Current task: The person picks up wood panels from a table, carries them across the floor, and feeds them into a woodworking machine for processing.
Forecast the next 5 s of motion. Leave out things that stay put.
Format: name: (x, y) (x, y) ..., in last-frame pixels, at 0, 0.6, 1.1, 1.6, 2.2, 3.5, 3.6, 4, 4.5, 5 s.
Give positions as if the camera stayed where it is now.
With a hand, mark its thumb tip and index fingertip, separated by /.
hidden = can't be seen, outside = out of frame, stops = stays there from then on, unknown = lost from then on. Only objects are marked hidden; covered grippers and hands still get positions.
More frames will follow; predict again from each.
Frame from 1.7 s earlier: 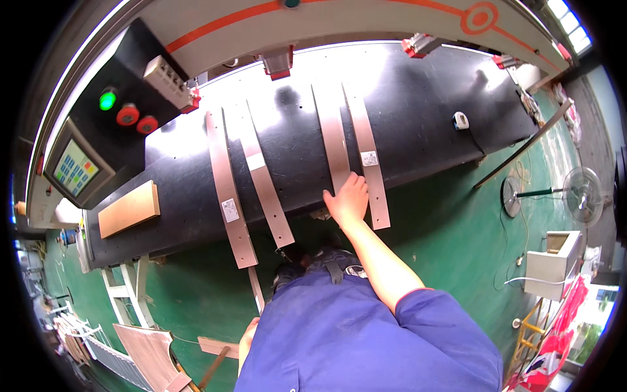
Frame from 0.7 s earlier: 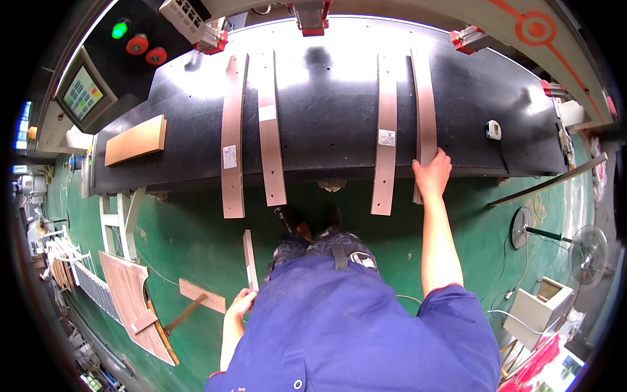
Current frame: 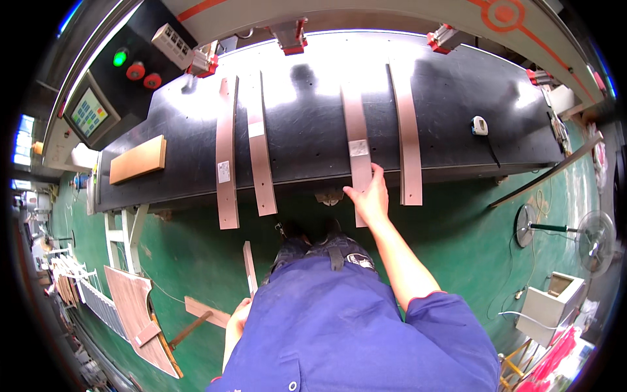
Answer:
brown wood strip with label: (358, 144) (348, 143) (357, 126) (319, 137) stops
brown wood strip with label: (251, 274) (248, 276) (245, 296) (195, 257) (171, 243) (139, 177) (133, 175) (126, 167) (139, 141) (149, 142)
left hand: (259, 300)/(258, 304) (254, 302)/(251, 305) (254, 308)/(250, 309) (209, 278)/(193, 268) (172, 254)/(158, 235) (143, 192)/(141, 188) (138, 182)/(139, 182) (134, 164)/(143, 170) (147, 169)/(139, 161) (154, 179)/(139, 167)
right hand: (349, 188)/(371, 166) (342, 189)/(363, 178) (361, 173)/(378, 158) (309, 192)/(314, 173) (194, 203)/(198, 195) (147, 210)/(153, 192) (141, 214)/(146, 191) (139, 195)/(140, 168) (161, 136)/(157, 121) (165, 136)/(165, 125)

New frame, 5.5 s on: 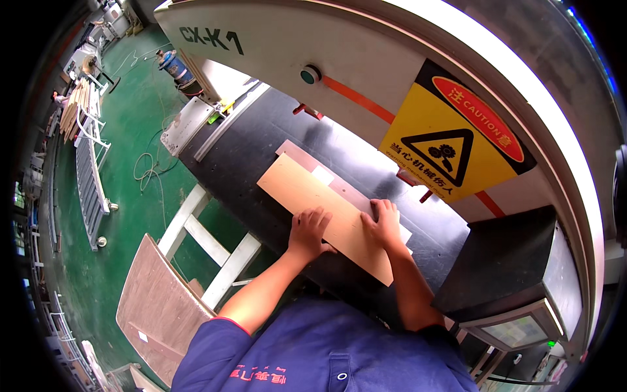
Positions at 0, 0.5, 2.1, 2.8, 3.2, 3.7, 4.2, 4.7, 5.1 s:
brown wood strip with label: (342, 187) (347, 190) (361, 142) hidden hidden hidden hidden hidden hidden
wide light orange wood board: (326, 216) (326, 213) (354, 153) (357, 162) stops
left hand: (334, 248)/(330, 216) (332, 243)/(328, 211) (367, 166)/(357, 136) (325, 128)/(309, 91) (296, 101)/(289, 69) (284, 182)/(286, 152) (321, 346)/(326, 332) (305, 367)/(305, 352) (317, 368)/(317, 353)
right hand: (364, 215)/(373, 201) (367, 217)/(376, 200) (382, 300)/(391, 288) (396, 309)/(404, 302) (396, 313)/(405, 308) (428, 353)/(432, 350) (438, 367)/(444, 366) (465, 365)/(474, 369) (457, 366)/(467, 365)

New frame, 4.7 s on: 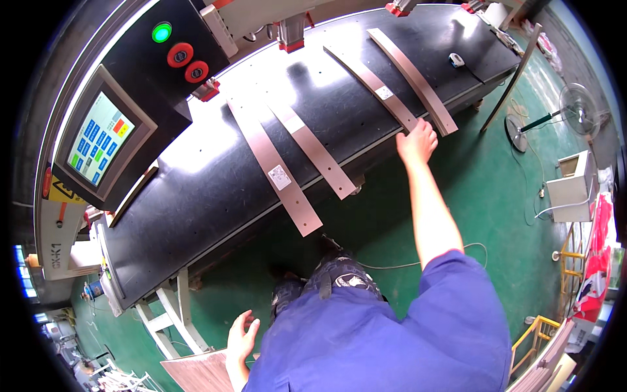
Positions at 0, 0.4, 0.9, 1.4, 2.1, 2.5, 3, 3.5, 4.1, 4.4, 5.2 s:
brown wood strip with label: (381, 90) (370, 96) (362, 148) (309, 287) (332, 249) (359, 242) (379, 249) (385, 257) (371, 270) (369, 271) (370, 264)
left hand: (258, 322)/(250, 312) (263, 314)/(255, 303) (273, 261)/(260, 237) (264, 271)/(249, 241) (318, 292)/(292, 268) (318, 300)/(291, 275) (320, 303)/(292, 283) (317, 305)/(290, 290) (310, 304)/(287, 289) stops
right hand: (402, 135)/(418, 122) (392, 147)/(404, 132) (430, 206)/(443, 181) (445, 234)/(439, 193) (415, 144)/(353, 133) (428, 134)/(367, 125) (442, 136)/(384, 125) (447, 142)/(390, 130) (436, 158)/(377, 144) (434, 161)/(376, 151) (435, 158)/(380, 146)

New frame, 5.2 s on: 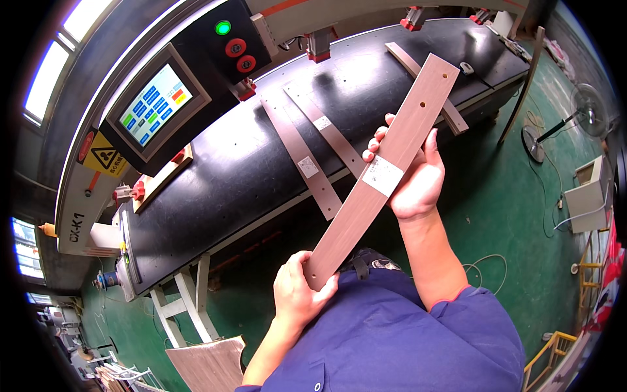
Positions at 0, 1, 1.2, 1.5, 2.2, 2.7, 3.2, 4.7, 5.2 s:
brown wood strip with label: (384, 172) (391, 166) (389, 164) (384, 162) (373, 161) (378, 162) (382, 167) (355, 172) (349, 171)
left hand: (333, 276)/(308, 254) (322, 272)/(300, 250) (321, 270)/(298, 250) (320, 267)/(299, 244) (324, 266)/(304, 243) (330, 270)/(307, 247) (329, 273)/(307, 251) (324, 273)/(302, 254) (328, 269)/(305, 253)
right hand: (437, 127)/(392, 118) (446, 124)/(401, 108) (444, 123)/(399, 107) (436, 120)/(392, 106) (422, 115)/(379, 106) (426, 115)/(383, 107) unknown

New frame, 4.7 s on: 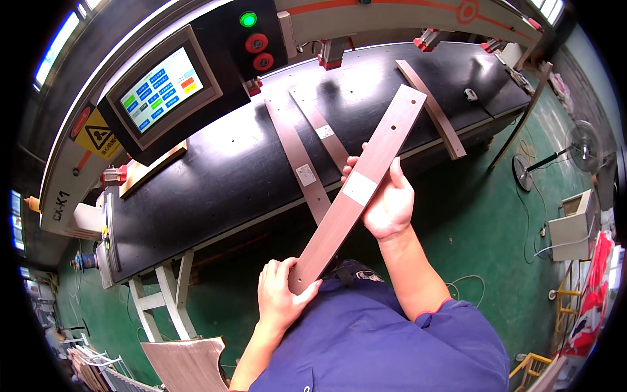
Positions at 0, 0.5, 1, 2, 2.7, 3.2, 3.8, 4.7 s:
brown wood strip with label: (360, 188) (352, 187) (315, 195) (353, 136) (366, 128) (256, 138) stops
brown wood strip with label: hidden hidden hidden hidden (128, 164) hidden hidden (138, 195)
wide light orange wood board: (152, 168) (152, 168) (152, 168) (152, 168) (152, 168) (139, 170) (147, 177) (148, 219)
left hand: (316, 283)/(296, 263) (320, 279)/(299, 262) (316, 274)/(292, 261) (289, 278)/(275, 267) (224, 256)/(215, 248) (168, 161)/(159, 161) (176, 161)/(173, 159) (203, 216)/(191, 202)
right hand: (399, 155)/(367, 145) (397, 153)/(362, 146) (320, 227)/(321, 216) (368, 162)/(369, 155) (405, 138)/(406, 132) (383, 180)/(385, 166) (349, 243)/(354, 229) (226, 196)/(217, 178)

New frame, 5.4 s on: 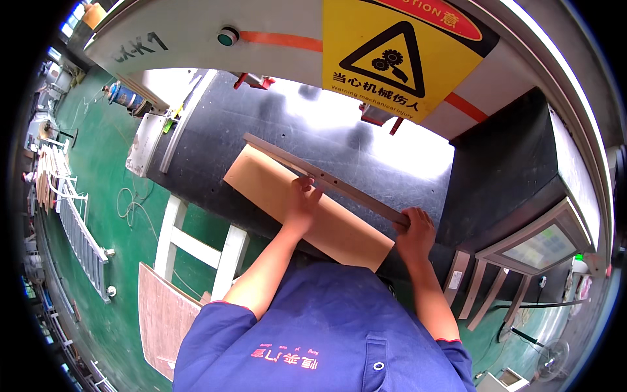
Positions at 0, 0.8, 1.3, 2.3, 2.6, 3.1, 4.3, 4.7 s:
brown wood strip with label: (328, 182) (294, 228) (274, 257) (322, 236) (337, 232) (360, 242) (503, 288) (504, 294)
left hand: (319, 189)/(309, 178) (221, 167)/(223, 159) (237, 207)/(224, 180) (217, 173)/(214, 171) (216, 172)/(217, 167) (232, 177)/(237, 167) (294, 259)/(299, 256) (334, 292)/(337, 290)
right hand: (396, 225)/(404, 215) (399, 246)/(400, 245) (406, 257)/(404, 265) (411, 271)/(411, 247) (407, 272)/(422, 243) (422, 280)/(437, 257) (472, 319)/(477, 316) (462, 308)/(474, 305)

